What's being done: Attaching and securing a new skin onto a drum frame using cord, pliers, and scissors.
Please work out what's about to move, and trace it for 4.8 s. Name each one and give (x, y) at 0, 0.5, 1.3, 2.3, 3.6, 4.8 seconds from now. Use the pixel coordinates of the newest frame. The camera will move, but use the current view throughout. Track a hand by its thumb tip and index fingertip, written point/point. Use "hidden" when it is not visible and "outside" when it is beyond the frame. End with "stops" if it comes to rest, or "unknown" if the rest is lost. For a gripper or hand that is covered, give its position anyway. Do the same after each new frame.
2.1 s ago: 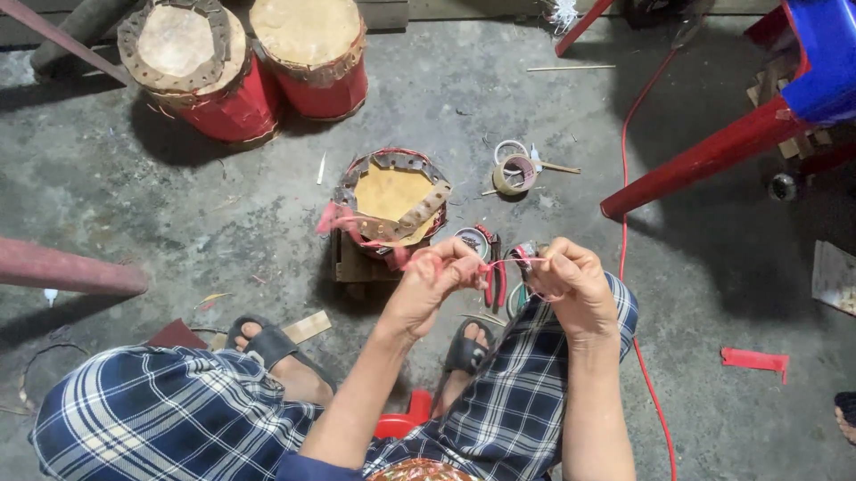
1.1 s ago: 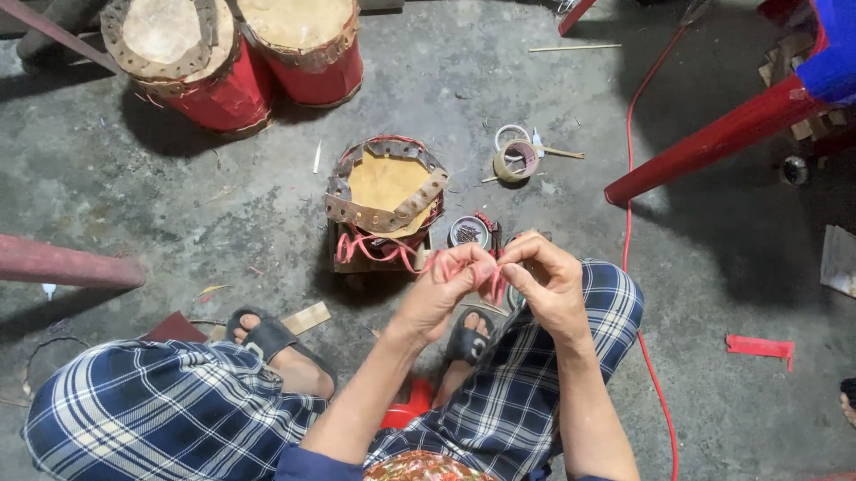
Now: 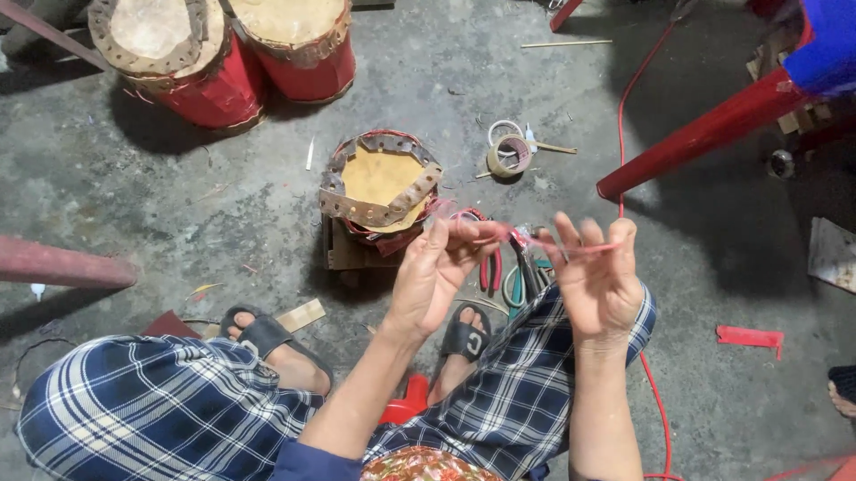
red plastic cord: (515, 238) (572, 287) (554, 271) (576, 261) (477, 241) (468, 239)
left hand: (436, 216)/(474, 233) (524, 273)/(522, 255) (537, 278)/(538, 254) (487, 268)/(502, 259) (466, 245)/(474, 239) (459, 241)/(470, 236)
right hand: (626, 242)/(619, 247) (641, 237)/(639, 249) (599, 231)/(594, 232) (634, 254)/(628, 260) (673, 453)/(661, 422) (733, 479)/(714, 432)

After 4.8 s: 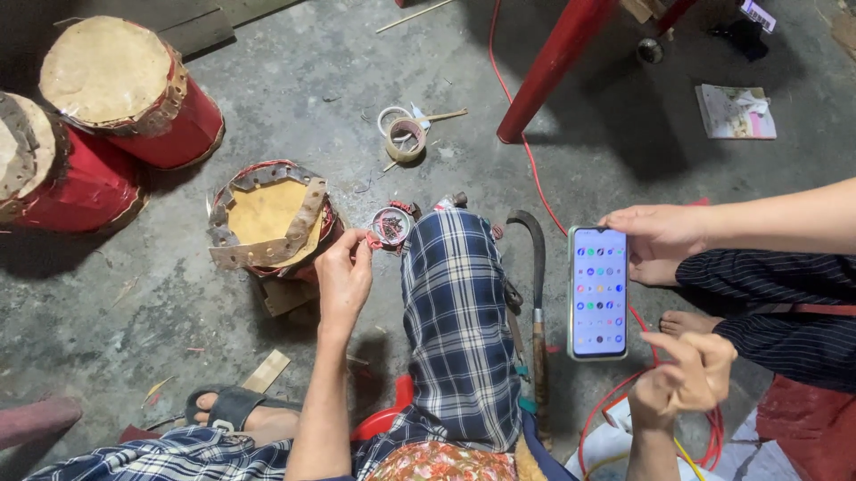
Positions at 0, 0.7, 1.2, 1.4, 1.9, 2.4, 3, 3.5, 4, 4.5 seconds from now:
red plastic cord: (373, 240) (405, 245) (439, 236) (479, 230) (432, 233) (401, 255) (411, 281) (389, 295) (397, 277) (405, 251)
left hand: (364, 246)/(374, 236) (388, 255)/(401, 249) (393, 273)/(400, 274) (425, 301)/(435, 308) (424, 270)/(431, 258) (405, 268)/(413, 277) (404, 262)/(404, 255) (381, 260)/(383, 257) (393, 260)/(394, 256) (362, 255)/(372, 259)
right hand: (664, 364)/(646, 327) (584, 355)/(574, 319) (474, 184)/(478, 207) (530, 150)/(519, 156) (475, 175)/(463, 178) (406, 262)/(409, 250) (419, 258)/(419, 256) (392, 251)/(387, 254) (404, 263)/(398, 258) (418, 245)/(423, 246)

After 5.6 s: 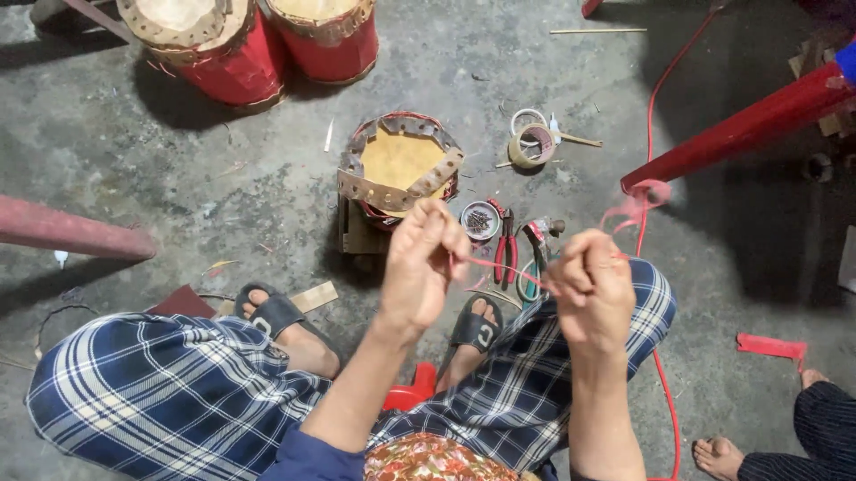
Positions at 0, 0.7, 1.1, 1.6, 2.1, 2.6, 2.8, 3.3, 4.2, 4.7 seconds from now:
red plastic cord: (515, 270) (608, 268) (742, 254) (660, 255) (588, 256) (524, 257) (505, 245) hidden hidden hidden
left hand: (438, 210)/(441, 210) (522, 290)/(536, 268) (342, 229)/(316, 192) (423, 218)/(423, 179) (503, 276)/(508, 236) (460, 268)/(470, 268) (432, 240)/(435, 235) (476, 233)/(475, 234) (432, 152)/(442, 140) (312, 50)/(316, 32)
right hand: (608, 235)/(573, 251) (747, 208)/(722, 220) (833, 256)/(812, 268) (641, 307)/(645, 310) (494, 287)/(501, 268) (583, 248)/(584, 256) (570, 251)/(577, 262) (612, 205)/(610, 215) (442, 174)/(455, 178) (288, 347)/(291, 297)

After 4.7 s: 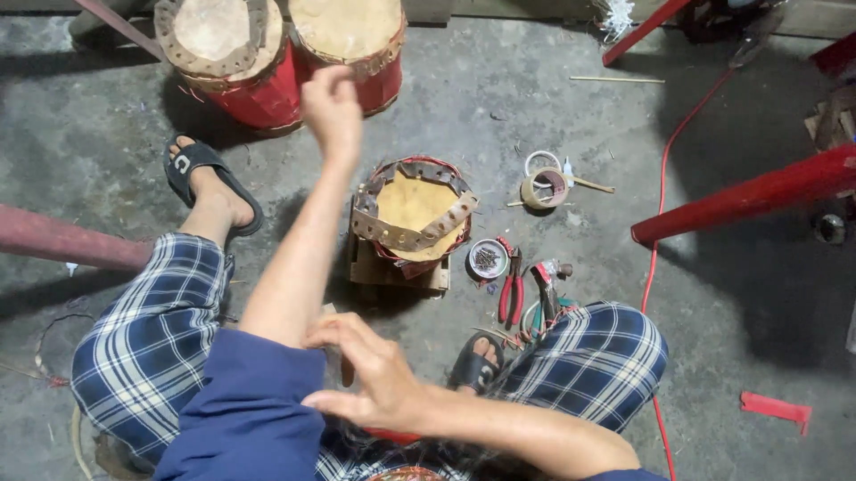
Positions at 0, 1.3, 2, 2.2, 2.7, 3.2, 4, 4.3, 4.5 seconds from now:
light brown perforated leather strip: (419, 239) (443, 233) (436, 256) (438, 255) (451, 260) (495, 265) (438, 251) (432, 241) (428, 240)
dark perforated leather strip: (416, 170) (416, 170) (416, 170) (416, 170) (416, 170) (416, 170) (371, 182) stops
left hand: (344, 88)/(349, 71) (443, 242)/(433, 224) (441, 195)/(456, 185) (445, 184)/(457, 180) (441, 186)/(458, 178) (398, 166)/(401, 136) (372, 234)/(373, 224) (380, 232)/(369, 223) (371, 225)/(369, 222)
right hand: (301, 400)/(306, 344) (469, 224)/(474, 223) (470, 222)/(477, 217) (477, 223)/(482, 222) (497, 213)/(496, 216) (517, 210)/(516, 212) (498, 224)/(498, 224) (490, 229)/(494, 230) (488, 230)/(490, 234)

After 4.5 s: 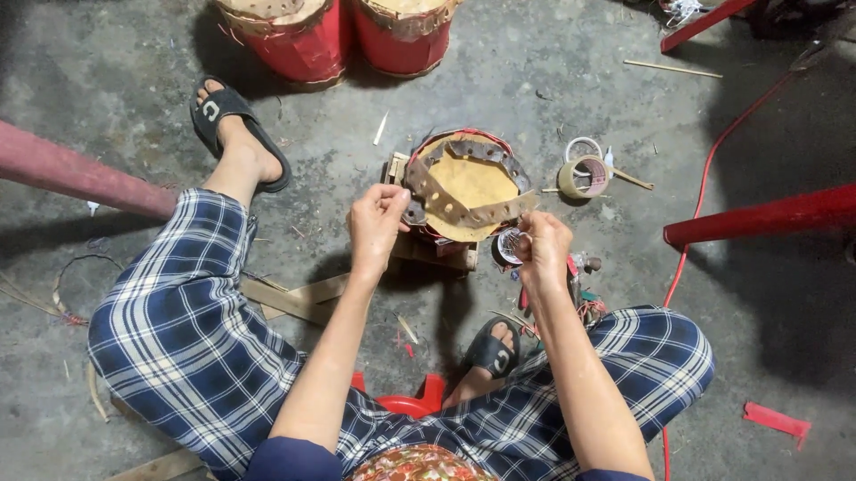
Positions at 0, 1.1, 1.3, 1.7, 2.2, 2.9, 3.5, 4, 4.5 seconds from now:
light brown perforated leather strip: (468, 216) (465, 226) (466, 225) (466, 222) (466, 225) (469, 230) (471, 229) (462, 220) (450, 221)
left hand: (406, 193)/(403, 189) (407, 200)/(399, 185) (409, 202)/(400, 185) (404, 210)/(402, 175) (415, 203)/(407, 185) (427, 207)/(414, 188) (428, 207)/(407, 184) (421, 206)/(403, 184) (402, 202)/(396, 180)
right hand: (526, 213)/(528, 217) (534, 200)/(533, 209) (529, 191)/(530, 195) (524, 192)/(529, 196) (525, 190)/(530, 195) (518, 198)/(529, 192) (540, 192)/(556, 179) (441, 229)/(445, 208) (442, 236)/(450, 213)

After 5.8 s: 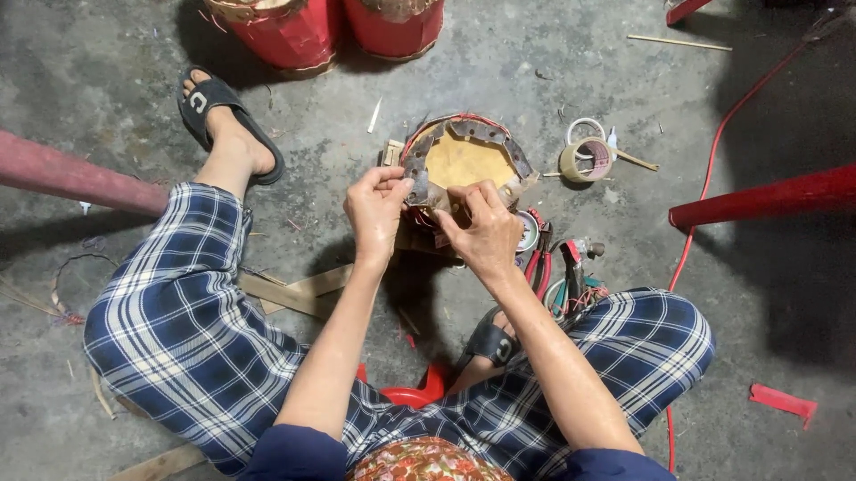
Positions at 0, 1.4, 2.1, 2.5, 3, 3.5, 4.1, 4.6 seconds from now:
light brown perforated leather strip: (448, 199) (513, 188) (514, 189) (514, 188) (520, 189) stops
right hand: (437, 213)/(450, 192) (430, 207)/(449, 187) (426, 205)/(446, 185) (423, 204)/(444, 180) (424, 201)/(432, 169) (429, 196)/(430, 169) (428, 197)/(432, 162) (432, 190)/(434, 158)

